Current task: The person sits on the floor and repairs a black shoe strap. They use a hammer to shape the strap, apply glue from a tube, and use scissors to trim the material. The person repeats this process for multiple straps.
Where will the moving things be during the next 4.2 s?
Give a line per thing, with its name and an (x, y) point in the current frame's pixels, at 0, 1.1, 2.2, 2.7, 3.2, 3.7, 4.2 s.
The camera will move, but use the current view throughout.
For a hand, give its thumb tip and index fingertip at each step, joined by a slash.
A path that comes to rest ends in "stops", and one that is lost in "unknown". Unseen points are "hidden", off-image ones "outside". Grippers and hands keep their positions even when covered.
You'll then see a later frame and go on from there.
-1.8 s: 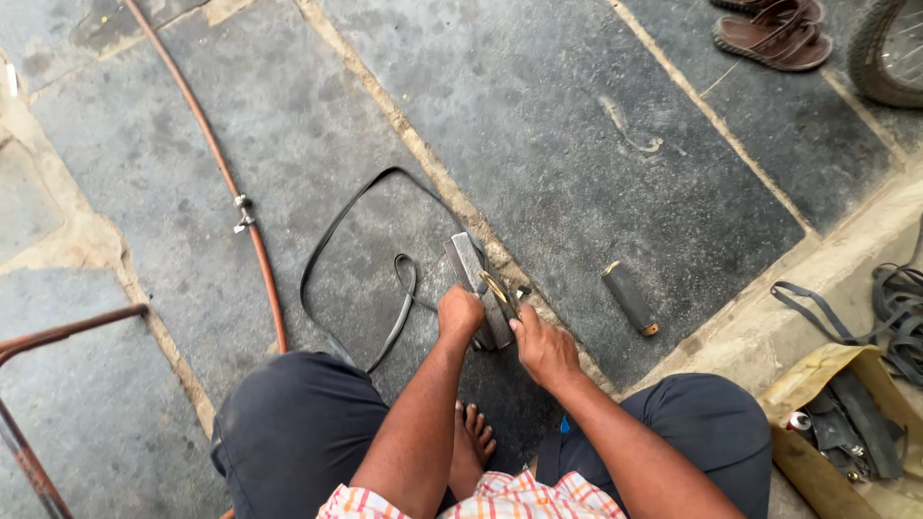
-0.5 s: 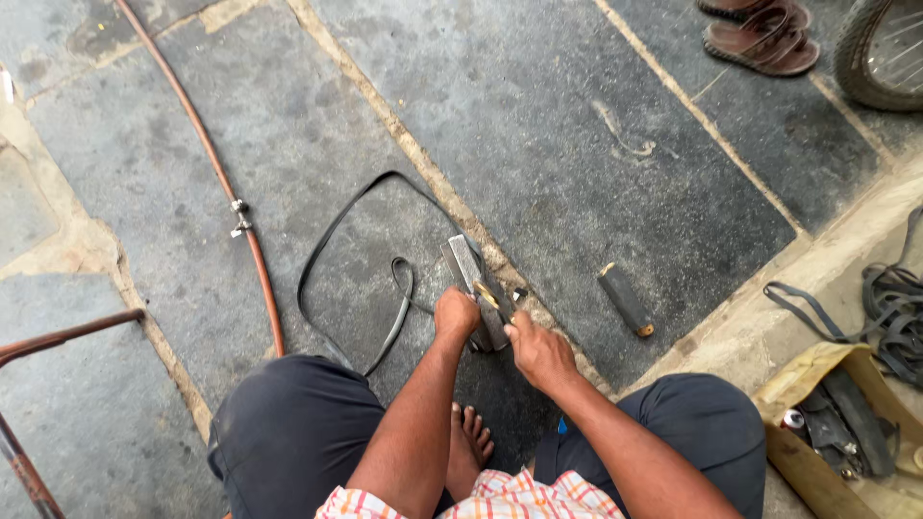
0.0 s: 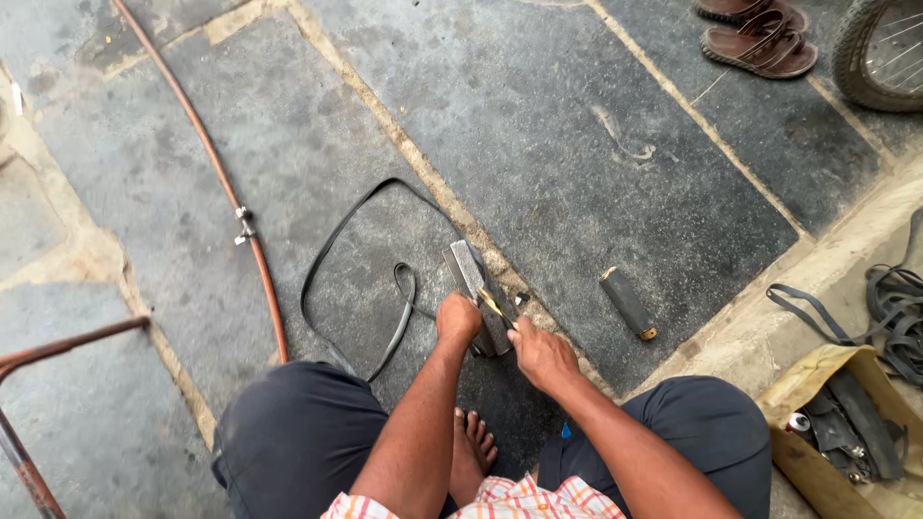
brass-handled scissors: (496, 307) (573, 376) stops
black rubber strap: (325, 248) (327, 265) (432, 292) (433, 282) (487, 326) stops
left hand: (472, 301)/(463, 301) (492, 291)/(489, 262) (439, 297)/(446, 281) (457, 305)/(456, 271) (485, 309)/(495, 292) (493, 323)/(497, 293) (487, 318)/(490, 290)
right hand: (513, 334)/(525, 332) (542, 292)/(527, 301) (559, 381)/(556, 390) (570, 383)/(557, 378) (544, 396)/(555, 397) (541, 380)/(538, 346) (529, 384)/(529, 367)

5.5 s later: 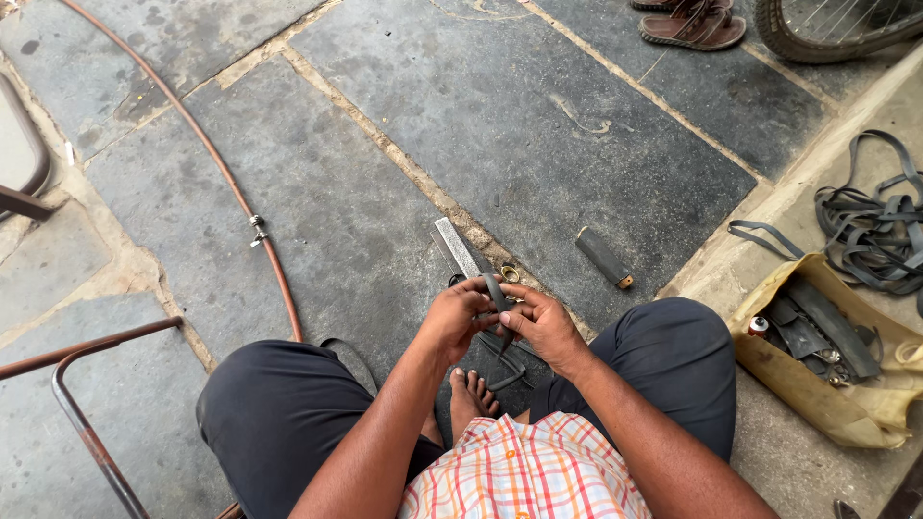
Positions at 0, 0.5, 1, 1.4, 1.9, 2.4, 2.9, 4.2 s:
left hand: (485, 298)/(499, 279) (496, 303)/(502, 285) (496, 304)/(497, 288) (496, 301)/(487, 274) (501, 293)/(512, 329) (502, 292)/(501, 270) (504, 297)/(498, 272) (500, 306)/(503, 296)
right hand: (502, 316)/(497, 288) (512, 304)/(505, 287) (509, 310)/(505, 291) (505, 314)/(504, 294) (519, 299)/(520, 290) (520, 310)/(508, 301) (515, 308)/(514, 309) (511, 313)/(513, 306)

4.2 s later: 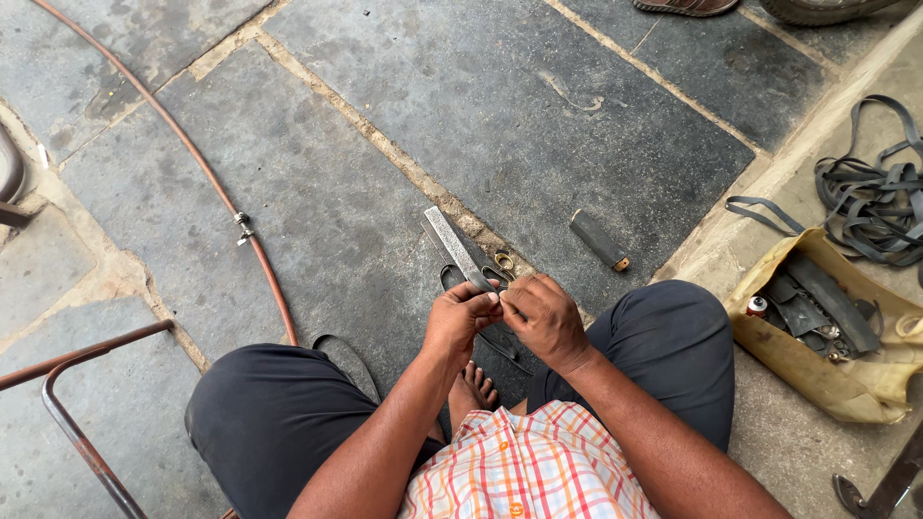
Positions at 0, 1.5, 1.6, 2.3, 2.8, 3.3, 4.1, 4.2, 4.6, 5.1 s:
brass-handled scissors: (502, 267) (502, 267) (501, 263) (525, 194) (517, 202) (517, 205) (512, 208) (488, 201) (447, 226) (466, 256)
black rubber strap: (482, 284) (405, 257) (417, 276) (427, 235) (428, 233) (421, 230) (421, 225) (421, 227) (423, 236) (424, 247)
left hand: (493, 294)/(495, 284) (371, 230)/(360, 214) (394, 234)/(390, 220) (436, 240)/(435, 230) (439, 243)/(442, 233) (437, 242)/(437, 230) (435, 231)/(434, 221) (433, 229)/(432, 218) (429, 228)/(427, 213) (443, 237)/(441, 228)
right hand: (504, 302)/(506, 295) (536, 282)/(538, 270) (525, 283)/(524, 281) (550, 229)/(533, 218) (527, 258)/(543, 233) (517, 253)/(549, 243) (521, 253)/(534, 244) (505, 252)/(515, 236) (462, 297)/(488, 254) (473, 309)/(500, 279)

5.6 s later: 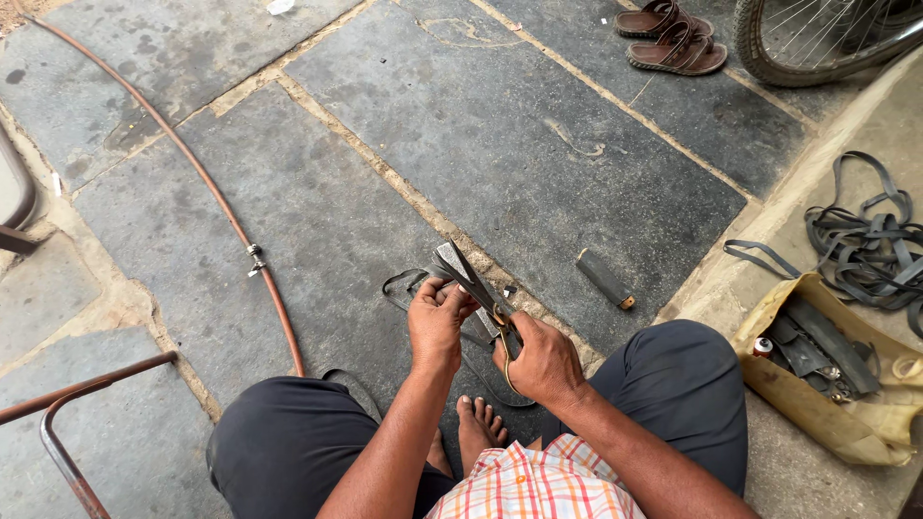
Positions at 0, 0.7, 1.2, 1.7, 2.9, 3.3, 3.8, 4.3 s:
brass-handled scissors: (492, 308) (645, 280) (733, 471) (769, 512) (769, 512) hidden hidden hidden
black rubber strap: (444, 288) (456, 289) (457, 309) (501, 340) outside hidden hidden hidden
left hand: (462, 282)/(458, 279) (451, 280)/(458, 289) (450, 294)/(455, 299) (535, 354)/(531, 358) (414, 410)/(409, 398) (374, 517)/(362, 506) (355, 513)/(336, 502) outside
right hand: (499, 345)/(511, 322) (628, 310)/(656, 300) (749, 466)/(752, 471) (604, 364)/(609, 312) (904, 248)/outside (587, 289)/(584, 258) (541, 305)/(540, 284) (535, 313)/(539, 291)

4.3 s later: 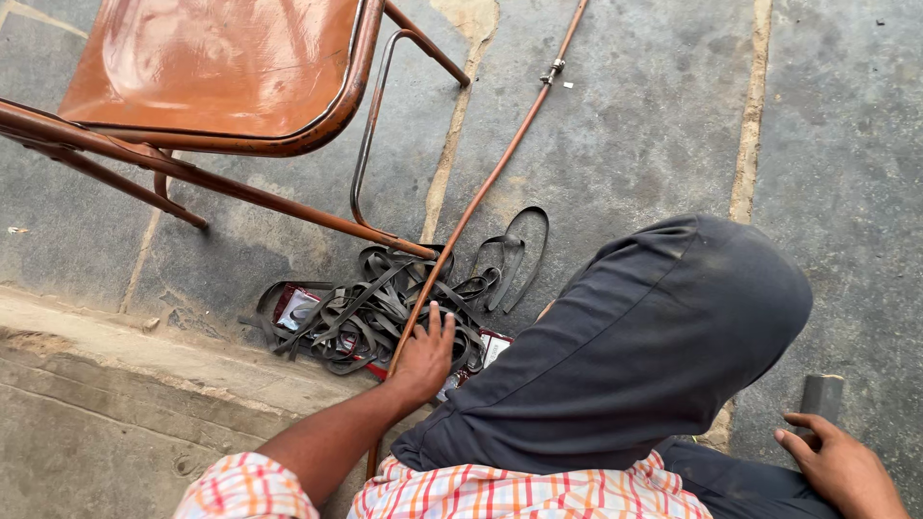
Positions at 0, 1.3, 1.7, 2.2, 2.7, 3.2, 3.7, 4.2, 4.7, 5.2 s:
tangled bundle of black rubber straps: (392, 310) (516, 201) (514, 215) (540, 193) (560, 124) (542, 162) stops
brown metal folding chair: (216, 94) (216, 94) (216, 94) (216, 94) (216, 94) (216, 94) (232, 82) (238, 79) (354, 58) (354, 58)
orange air hose with metal clamp: (554, 72) (554, 72) (554, 72) (554, 72) (554, 72) (554, 72) (554, 72) (554, 72) (552, 69) (535, 66)
left hand: (437, 348)/(449, 312) (514, 285)/(515, 232) (480, 276)/(466, 252) (542, 168)/(531, 157) (591, 24)/(575, 12) (519, 141)/(516, 114) (420, 254)/(424, 249) (419, 250)/(414, 247) (442, 276)/(446, 248) (504, 279)/(505, 234)

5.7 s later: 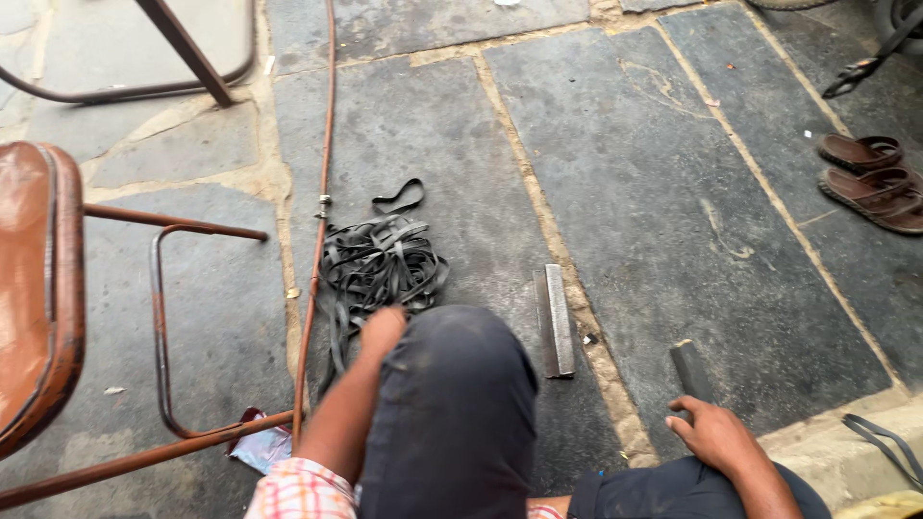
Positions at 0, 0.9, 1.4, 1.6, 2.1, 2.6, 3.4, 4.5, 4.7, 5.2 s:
black rubber strap: hidden hidden hidden hidden (423, 274) (470, 246) (574, 391) (534, 308) (545, 305) (549, 324)
left hand: (405, 321)/(399, 309) (415, 206)/(420, 211) (480, 307)/(479, 307) (473, 308)/(473, 308) (435, 276)/(435, 276) (511, 259)/(511, 253) (560, 379)/(549, 380) (428, 225)/(415, 230) (371, 197)/(354, 202) (403, 201)/(401, 203)
right hand: (670, 419)/(674, 405) (659, 410)/(660, 396) (661, 405)/(661, 395) (661, 404)/(663, 397) (659, 404)/(662, 402) (652, 401)/(654, 397) (596, 407)/(582, 400) (659, 404)/(660, 419) (745, 421)/(740, 430) (694, 409)/(685, 402)

